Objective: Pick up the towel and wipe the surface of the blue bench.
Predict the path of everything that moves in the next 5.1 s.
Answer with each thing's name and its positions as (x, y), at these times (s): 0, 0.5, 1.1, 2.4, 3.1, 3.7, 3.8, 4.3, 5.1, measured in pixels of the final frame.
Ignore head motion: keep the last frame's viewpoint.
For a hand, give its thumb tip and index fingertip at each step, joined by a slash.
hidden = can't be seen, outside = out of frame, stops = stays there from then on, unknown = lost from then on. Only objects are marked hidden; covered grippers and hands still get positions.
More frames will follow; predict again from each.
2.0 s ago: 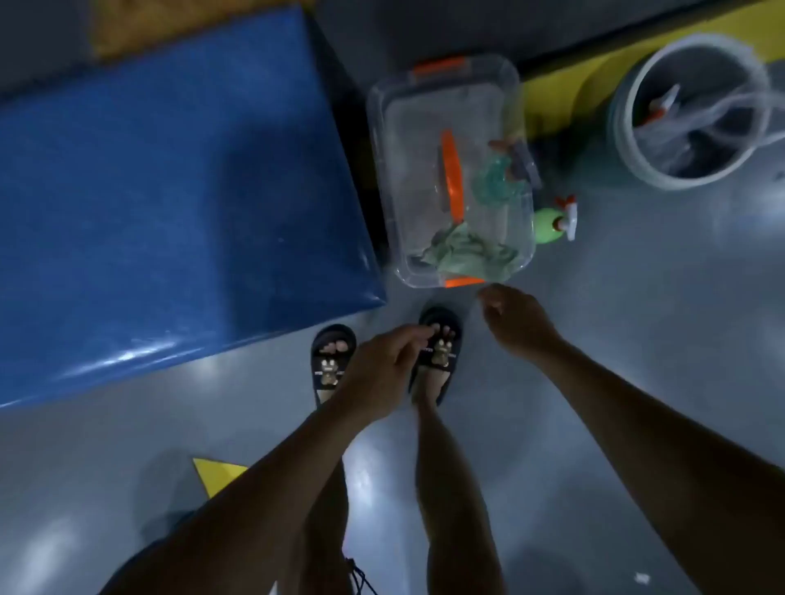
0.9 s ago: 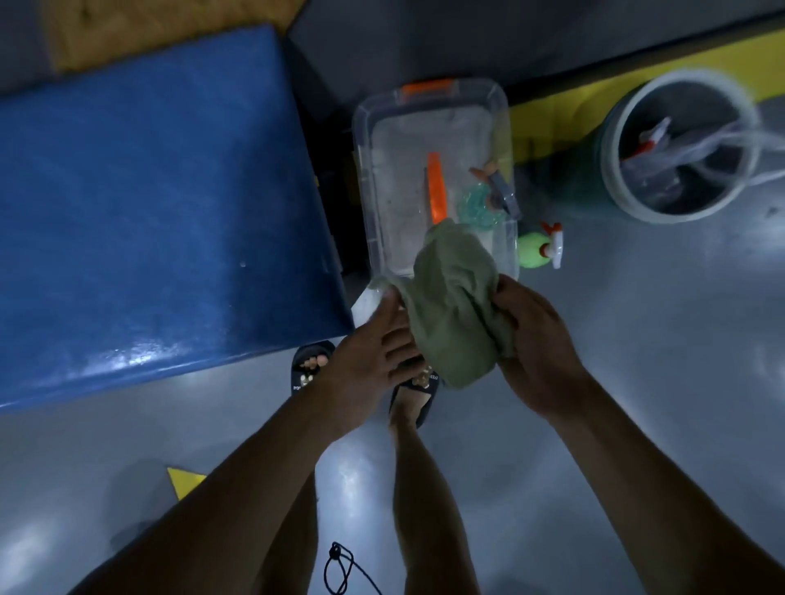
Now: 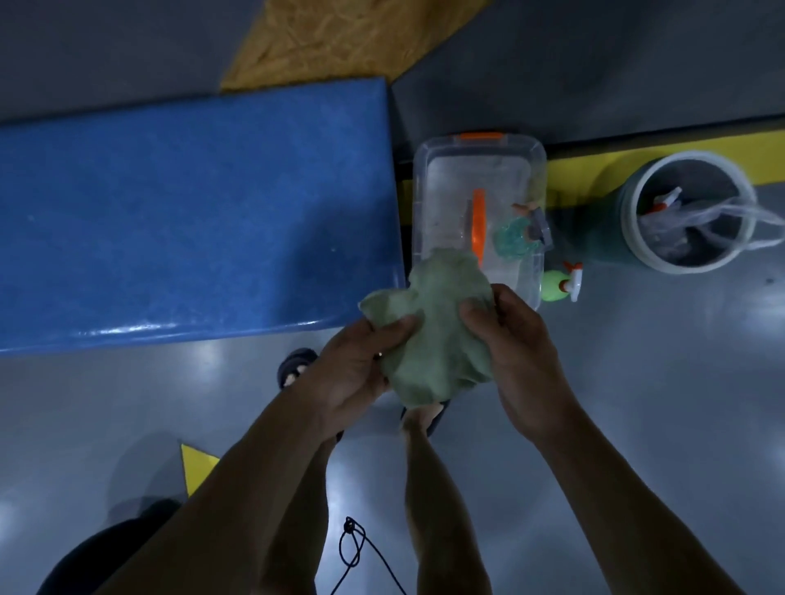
light green towel: (435, 326) (321, 345) (241, 314) (423, 259) (279, 249) (281, 257) (251, 260) (352, 263) (234, 260)
left hand: (410, 320)/(426, 311) (284, 322)/(312, 323) (196, 299)/(227, 311) (208, 339)/(195, 286) stops
right hand: (465, 302)/(456, 302) (330, 331)/(333, 318) (222, 329)/(238, 287) (421, 265)/(435, 255) (279, 296)/(269, 266) (264, 292)/(272, 266) (232, 296)/(235, 276) (326, 297)/(348, 268) (223, 291)/(227, 271)

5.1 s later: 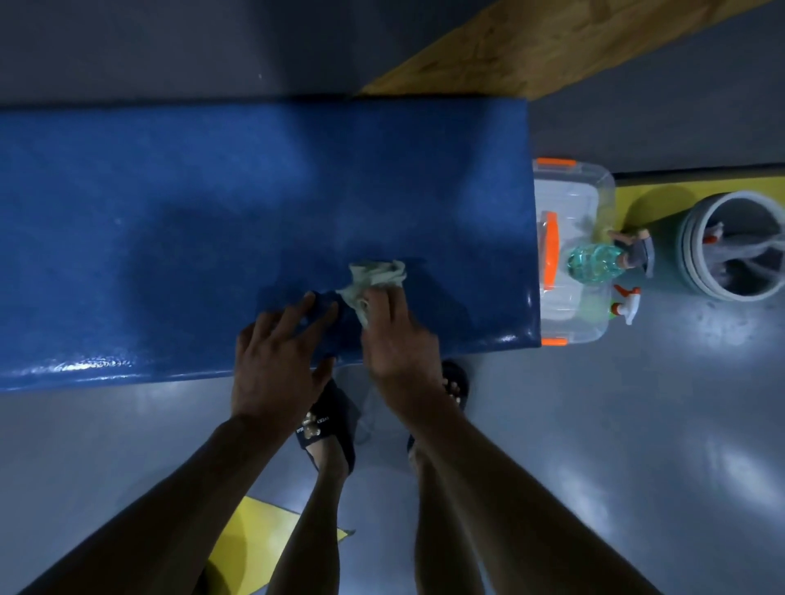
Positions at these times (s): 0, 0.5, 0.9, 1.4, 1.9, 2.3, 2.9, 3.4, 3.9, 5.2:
light green towel: (373, 281) (422, 262) (509, 264) (424, 197) (508, 170) (470, 165) (459, 119) (533, 101) (443, 101) (295, 103)
left hand: (331, 366)/(326, 306) (326, 365)/(326, 306) (310, 330)/(318, 271) (322, 312)/(322, 250) (325, 314)/(324, 252) (326, 313)/(324, 252) (326, 315)/(324, 251) (326, 314)/(325, 250) (326, 315)/(323, 252) (320, 315)/(322, 254)
right hand: (368, 315)/(372, 293) (413, 301)/(428, 269) (520, 288)/(526, 257) (413, 236)/(421, 203) (494, 216)/(509, 177) (496, 203)/(480, 166) (493, 158)/(467, 118) (530, 120)/(543, 107) (472, 121)/(451, 97) (309, 155)/(299, 110)

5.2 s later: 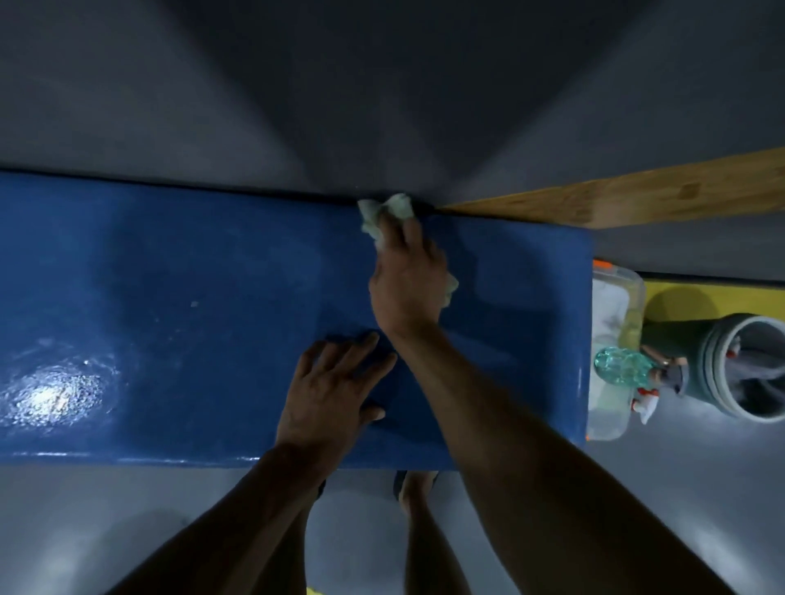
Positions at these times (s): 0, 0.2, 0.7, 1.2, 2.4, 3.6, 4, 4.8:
light green towel: (384, 215) (421, 225) (298, 213) (432, 215) (483, 278) (428, 331) (313, 372) (352, 427)
left hand: (376, 419)/(386, 357) (349, 386)/(362, 344) (266, 343)/(283, 307) (268, 341)/(285, 308) (267, 355)/(282, 309) (268, 361)/(284, 315) (267, 360)/(286, 317) (239, 479)/(259, 426)
right hand: (388, 261)/(387, 221) (455, 264)/(433, 226) (314, 263)/(305, 224) (421, 249)/(435, 211) (484, 312)/(493, 280) (453, 379)/(434, 332) (316, 419)/(311, 376) (385, 460)/(360, 425)

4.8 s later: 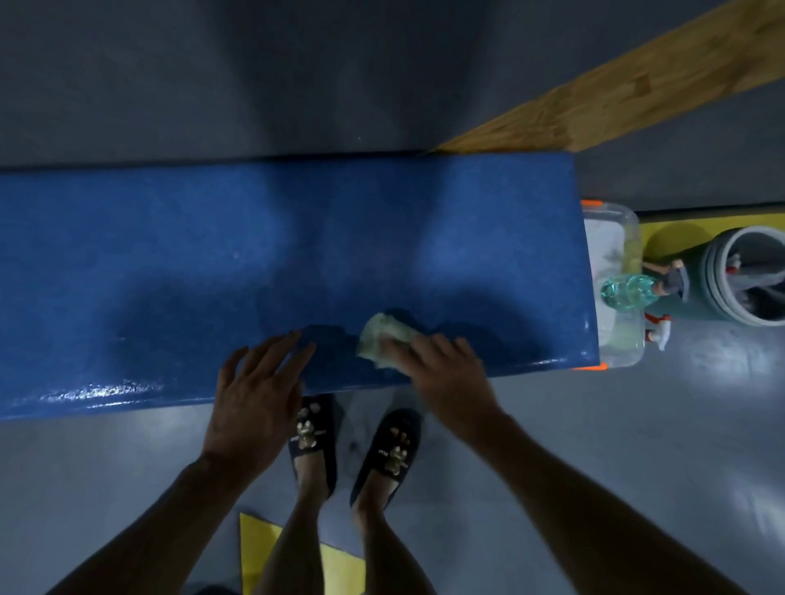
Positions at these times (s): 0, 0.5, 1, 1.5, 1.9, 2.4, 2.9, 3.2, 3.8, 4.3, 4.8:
light green towel: (385, 339) (419, 326) (452, 314) (305, 333) (254, 318) (332, 340) (150, 332) (306, 327) (253, 318) (135, 276) (293, 206)
left hand: (296, 384)/(305, 346) (262, 402)/(277, 365) (194, 399)/(216, 360) (141, 396)/(161, 352) (111, 395)/(128, 352) (84, 389)/(107, 349) (68, 379)/(86, 336) (58, 368)/(85, 331) (39, 354)/(66, 317) (77, 324)/(99, 283) (103, 298)/(111, 258)
right hand: (419, 364)/(392, 335) (401, 363)/(417, 329) (452, 353)/(461, 313) (320, 387)/(311, 330) (236, 357)/(256, 321) (335, 345)/(352, 336) (161, 363)/(171, 336) (301, 334)/(330, 325) (261, 339)/(269, 309) (153, 301)/(154, 286) (293, 246)/(302, 220)

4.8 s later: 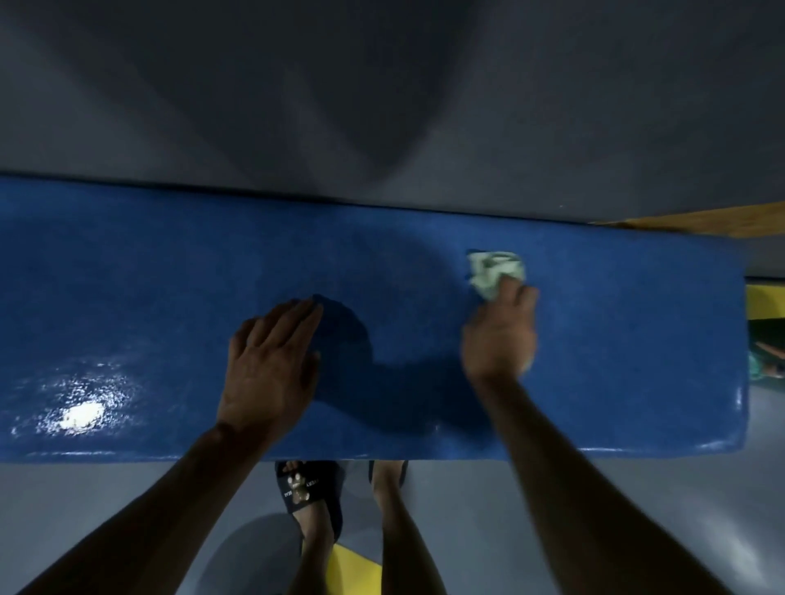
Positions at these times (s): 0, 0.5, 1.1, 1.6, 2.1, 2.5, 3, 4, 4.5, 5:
light green towel: (494, 272) (532, 236) (452, 226) (409, 214) (508, 222) (323, 212) (307, 203) (262, 234) (209, 269) (347, 279)
left hand: (313, 354)/(313, 307) (320, 356)/(317, 309) (320, 357)/(319, 308) (318, 359)/(318, 308) (308, 347)/(318, 307) (236, 334)/(253, 294) (194, 322)/(213, 279) (130, 331)/(168, 293) (138, 339)/(177, 299) (146, 339)/(178, 298)
right hand: (490, 314)/(499, 286) (553, 248)/(555, 228) (472, 235)/(472, 226) (413, 245)/(419, 225) (509, 242)/(515, 236) (338, 243)/(340, 222) (300, 238)/(314, 212) (289, 253)/(289, 234) (227, 312)/(228, 281) (337, 322)/(363, 297)

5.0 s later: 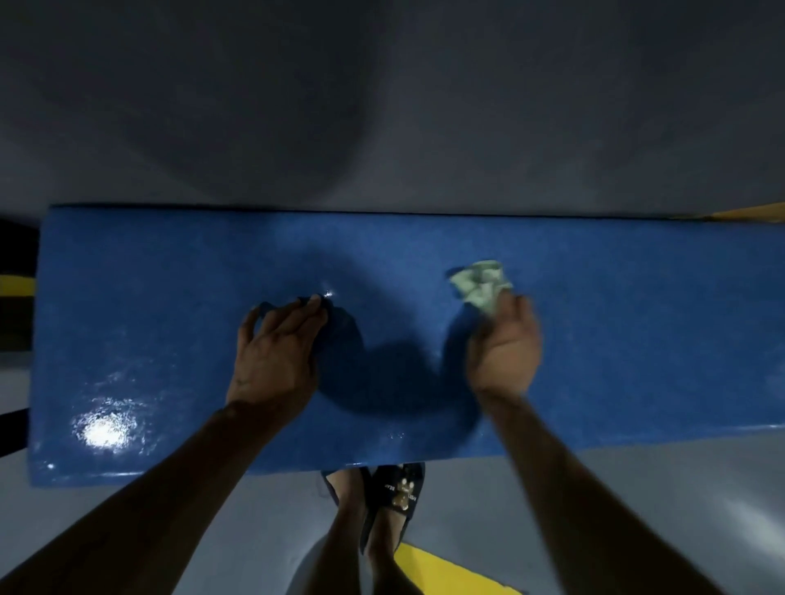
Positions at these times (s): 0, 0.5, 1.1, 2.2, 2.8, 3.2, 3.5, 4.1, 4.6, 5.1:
light green towel: (481, 285) (539, 314) (520, 347) (425, 422) (388, 408) (508, 415) (369, 408) (375, 411) (359, 419) (132, 426)
left hand: (310, 352)/(322, 313) (309, 386)/(326, 340) (311, 439)/(324, 392) (317, 479)/(330, 427) (213, 486)/(234, 431) (176, 492)/(202, 436) (165, 503)/(187, 446) (100, 512)/(126, 455) (36, 515)/(70, 454) (6, 520)/(38, 457)
right hand: (480, 325)/(492, 301) (553, 343)/(561, 328) (542, 372)/(547, 347) (446, 458)/(445, 431) (381, 457)/(394, 428) (503, 418)/(526, 399) (365, 451)/(387, 422) (368, 445)/(394, 422) (357, 432)/(381, 425) (140, 471)/(165, 429)

